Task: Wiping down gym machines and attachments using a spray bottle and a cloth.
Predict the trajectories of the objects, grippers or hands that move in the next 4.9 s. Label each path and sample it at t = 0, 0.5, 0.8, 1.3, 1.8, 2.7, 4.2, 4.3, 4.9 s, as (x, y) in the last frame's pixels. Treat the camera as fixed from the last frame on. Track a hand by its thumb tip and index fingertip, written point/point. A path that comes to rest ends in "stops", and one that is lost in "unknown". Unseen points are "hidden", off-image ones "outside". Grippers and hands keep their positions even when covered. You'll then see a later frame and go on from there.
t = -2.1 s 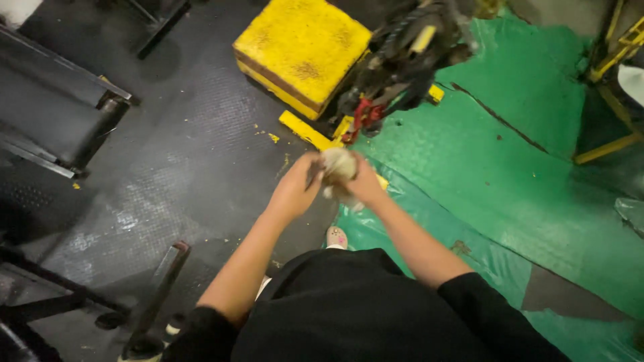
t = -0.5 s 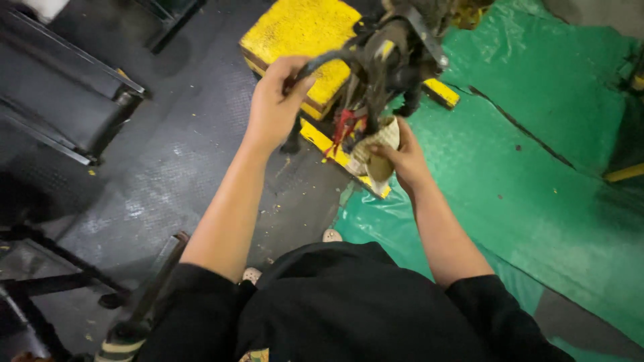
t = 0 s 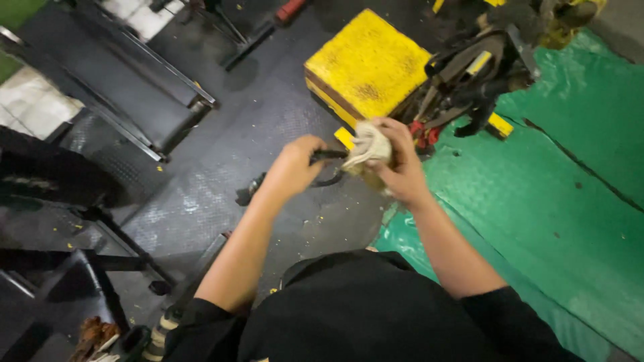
off-white cloth: (368, 151) (299, 180) (309, 189) (310, 195) (316, 179) (312, 198) (204, 211) (189, 218) (99, 148)
black triceps rope attachment: (320, 157) (280, 181) (282, 179) (258, 165) (263, 175) (295, 186) (157, 209) (140, 217) (52, 165)
left hand: (326, 162)/(325, 151) (284, 184)/(273, 165) (279, 183)/(267, 167) (245, 168)/(228, 147) (248, 180)/(241, 162) (295, 170)/(293, 170) (150, 214)/(138, 202) (139, 227)/(122, 209) (60, 195)/(42, 179)
right hand: (368, 162)/(379, 130) (295, 192)/(289, 164) (306, 197)/(296, 169) (312, 208)/(299, 174) (312, 194)/(307, 167) (314, 211)/(301, 176) (203, 224)/(188, 190) (185, 228)/(172, 204) (113, 145)/(89, 134)

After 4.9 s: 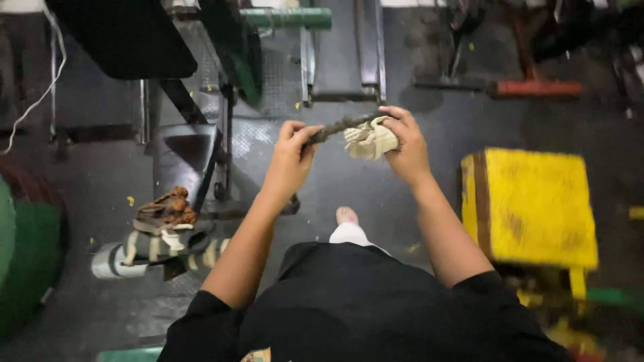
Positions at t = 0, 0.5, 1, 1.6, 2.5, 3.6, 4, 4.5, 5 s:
off-white cloth: (369, 139) (360, 6) (506, 38) (413, 123) (496, 341) outside outside outside outside
black triceps rope attachment: (337, 127) (319, 7) outside hidden hidden hidden hidden hidden hidden
left hand: (312, 148)/(318, 129) (304, 39)/(297, 28) (389, 5)/outside (371, 127)/(374, 107) (454, 331)/(492, 320) outside outside outside outside
right hand: (379, 145)/(379, 125) (360, 12)/outside (499, 36)/(505, 10) (412, 128)/(416, 107) (505, 342)/(535, 351) outside outside outside outside

